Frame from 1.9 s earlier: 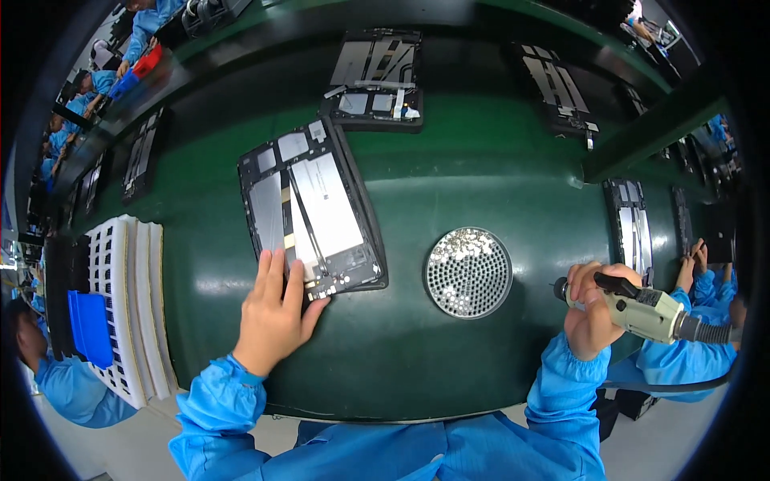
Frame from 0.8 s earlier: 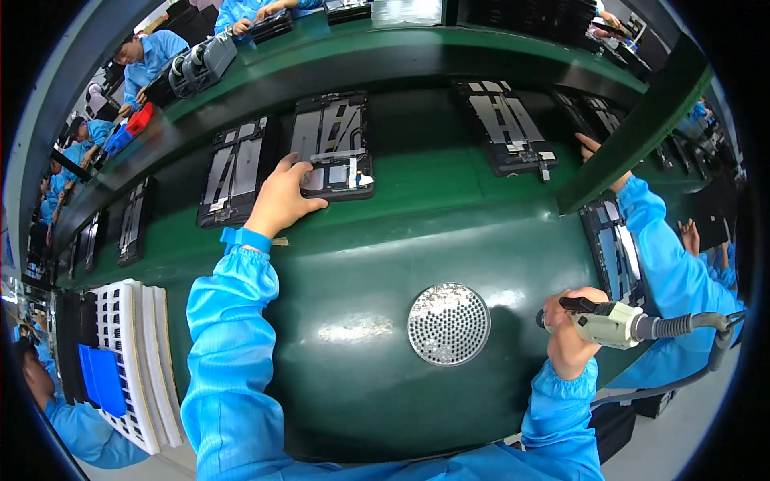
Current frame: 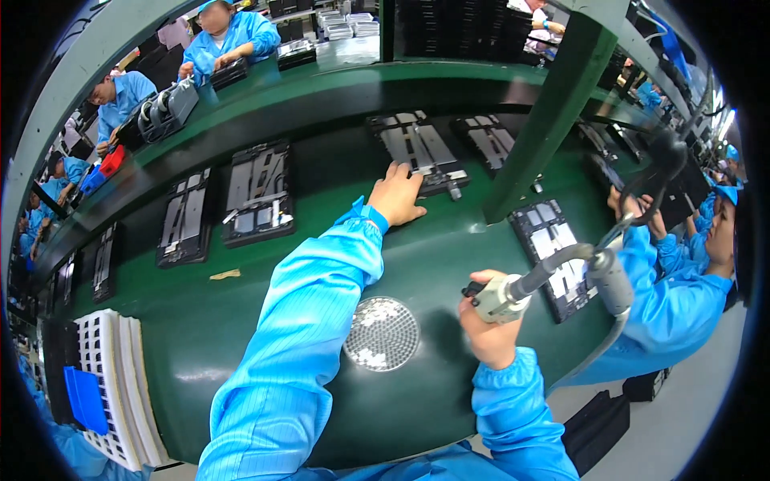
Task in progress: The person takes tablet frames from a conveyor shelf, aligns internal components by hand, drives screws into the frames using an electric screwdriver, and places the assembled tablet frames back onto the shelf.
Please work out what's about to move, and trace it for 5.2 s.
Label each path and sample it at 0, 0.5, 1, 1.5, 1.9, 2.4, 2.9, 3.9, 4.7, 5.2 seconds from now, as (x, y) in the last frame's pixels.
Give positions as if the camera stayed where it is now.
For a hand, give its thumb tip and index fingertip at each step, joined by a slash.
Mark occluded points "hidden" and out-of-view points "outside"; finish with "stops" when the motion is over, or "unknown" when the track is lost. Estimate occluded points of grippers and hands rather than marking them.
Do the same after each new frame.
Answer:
electric screwdriver: (499, 298) (503, 298) (512, 292) (514, 297) (516, 303) (508, 298) (518, 261) (408, 343) (379, 332) (404, 337)
black tablet frame with silver panel: (417, 150) (397, 171) (290, 321) (290, 325) (294, 317) (294, 317) (294, 317) (298, 312) (305, 319) (309, 317)
left hand: (419, 209)/(416, 179) (376, 207)/(381, 187) (279, 370)/(275, 353) (315, 402)/(325, 390) (327, 379)/(330, 364) (330, 388)/(333, 379) (383, 371)/(379, 315) (302, 375)/(296, 325) (305, 380)/(304, 330) (364, 385)/(370, 371)
right hand: (461, 308)/(475, 276) (468, 305)/(479, 279) (467, 306)/(480, 280) (466, 309)/(474, 281) (466, 312)/(473, 283) (473, 312)/(478, 270) (474, 275)/(483, 234) (389, 361)/(395, 323) (372, 350)/(375, 319) (395, 355)/(406, 326)

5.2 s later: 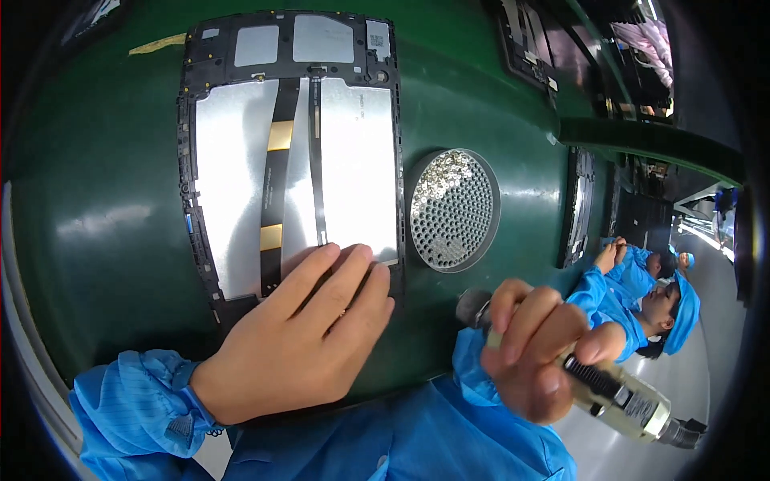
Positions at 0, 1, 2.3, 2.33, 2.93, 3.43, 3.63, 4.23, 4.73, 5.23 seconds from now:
electric screwdriver: (596, 379) (541, 416) (580, 400) (578, 408) outside (513, 470) (571, 429) (615, 297) (604, 283) (578, 218)
black tablet frame with silver panel: (292, 168) (292, 168) (292, 168) (292, 168) (292, 168) (292, 168) (292, 168) (262, 186) (203, 3) hidden
black tablet frame with silver panel: (527, 46) (527, 46) (527, 46) (527, 46) (527, 46) (527, 46) (527, 46) (527, 46) (527, 46) outside
left hand: (360, 328)/(374, 304) (368, 327)/(374, 305) (321, 341)/(341, 323) (316, 341)/(337, 325) (314, 344)/(317, 324) (319, 327)/(320, 304) (309, 324)/(314, 305) (280, 313)/(313, 298) (183, 155)/(197, 93) outside
right hand: (545, 382)/(589, 346) (453, 398)/(502, 376) (529, 394)/(587, 352) (539, 409)/(600, 367) (364, 473)/(421, 456) (399, 427)/(452, 422) (506, 405)/(565, 378) (583, 268)/(611, 247) (572, 256)/(599, 241) (556, 222)/(576, 195)

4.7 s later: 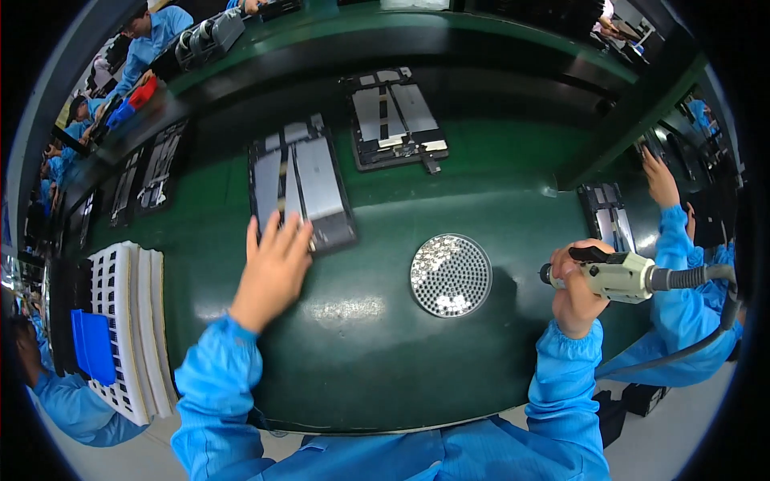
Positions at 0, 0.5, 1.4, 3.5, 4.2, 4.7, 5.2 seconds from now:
electric screwdriver: (611, 275) (560, 236) (553, 243) (594, 243) stops
black tablet frame with silver panel: (301, 190) (242, 168) stops
black tablet frame with silver panel: (395, 118) (387, 112) (362, 90) (352, 260) stops
left hand: (303, 261)/(308, 227) (353, 166)/(350, 121) (342, 115)/(338, 103) (354, 356)/(382, 341) (383, 339)/(386, 327) (382, 352)/(387, 340) (389, 337)/(392, 324)
right hand: (569, 268)/(583, 243) (533, 247)/(545, 220) (529, 253)/(539, 232) (551, 249)/(556, 223) stops

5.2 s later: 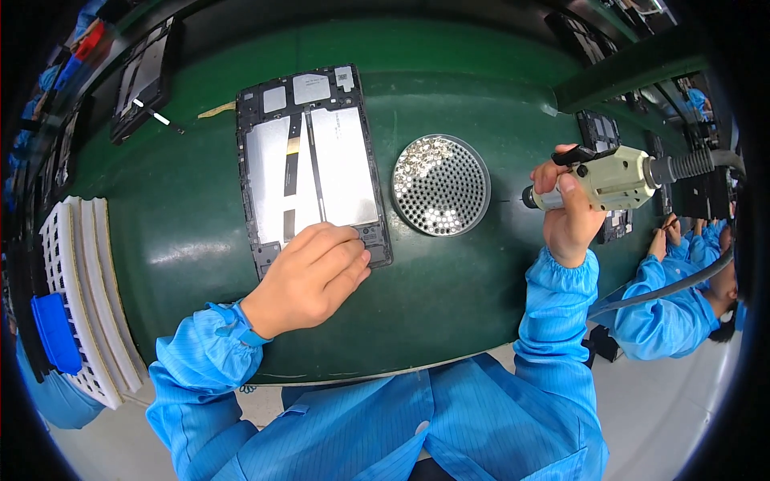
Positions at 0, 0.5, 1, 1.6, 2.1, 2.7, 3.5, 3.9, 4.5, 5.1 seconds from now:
electric screwdriver: (611, 180) (612, 179) (569, 213) (502, 192) (502, 197) (452, 266) (476, 256) (502, 211) (509, 207) (539, 201)
black tablet frame with silver panel: (312, 171) (312, 171) (310, 176) (311, 169) (318, 183) (324, 185) stops
left hand: (359, 270)/(363, 256) (358, 277)/(362, 263) (362, 275)/(364, 252) (358, 253)/(369, 231) (367, 281)/(387, 254) (370, 280)/(382, 257) (364, 282)/(377, 260) (364, 276)/(382, 258) (363, 280)/(379, 261) (380, 273)/(397, 258)

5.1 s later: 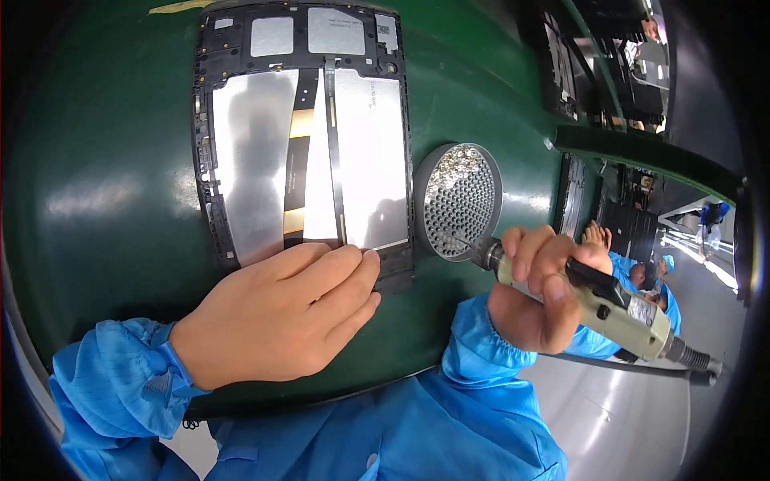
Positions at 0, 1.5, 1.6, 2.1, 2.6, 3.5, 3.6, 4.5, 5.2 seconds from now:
electric screwdriver: (596, 303) (565, 407) (566, 404) (560, 394) (611, 300) (614, 285) (611, 284) (595, 262) (592, 250)
black tablet frame with silver panel: (307, 150) (307, 150) (307, 150) (307, 150) (307, 150) (367, 175) (369, 183) outside hidden
black tablet frame with silver panel: (561, 66) (561, 66) (561, 66) (561, 66) (561, 66) (561, 66) (561, 66) (561, 66) (546, 17)
left hand: (341, 313)/(366, 295) (375, 329)/(388, 311) (378, 328)/(392, 311) (383, 340)/(398, 310) (380, 317)/(413, 288) (373, 332)/(400, 317) (372, 338)/(399, 322) outside (474, 28)/(510, 14)
right hand: (559, 295)/(597, 250) (487, 405)/(539, 377) (487, 400)/(538, 373) (486, 388)/(518, 358) (581, 277)/(602, 258) (585, 261)/(608, 244) (582, 261)/(605, 245) (579, 255)/(595, 239) (576, 242)/(589, 232)

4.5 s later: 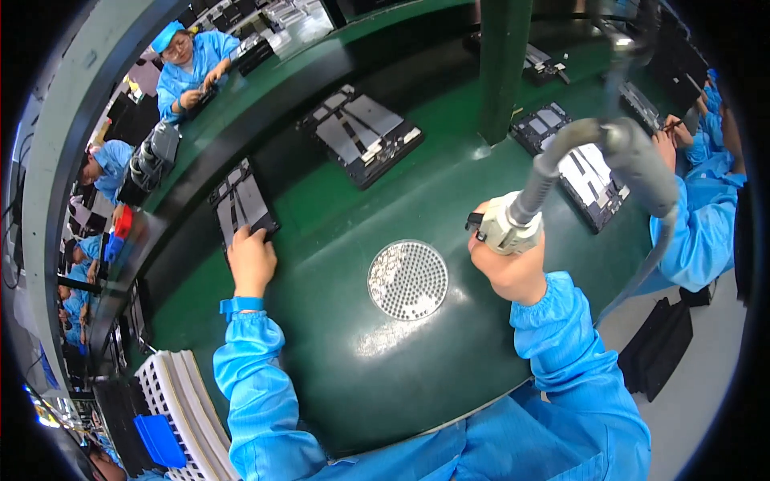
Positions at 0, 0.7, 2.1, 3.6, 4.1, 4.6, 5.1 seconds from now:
electric screwdriver: (510, 224) (513, 211) (519, 231) (429, 291) (424, 293) (418, 283) (421, 279)
black tablet frame with silver panel: (242, 207) (218, 236) (218, 236) (218, 236) (218, 236) hidden hidden
black tablet frame with silver panel: (360, 135) (328, 145) (312, 317) (322, 317) (322, 317) (319, 304) (319, 305)
left hand: (273, 244)/(269, 229) (332, 189)/(331, 159) (378, 375)/(375, 366) (388, 375)/(377, 367) (382, 372)/(376, 364) (373, 364)/(379, 346) (376, 365)/(386, 346)
right hand: (471, 243)/(472, 216) (479, 230)/(484, 208) (475, 244)/(478, 210) (421, 299)/(411, 253) (413, 303)/(408, 258) (412, 298)/(403, 258) (416, 293)/(408, 255)

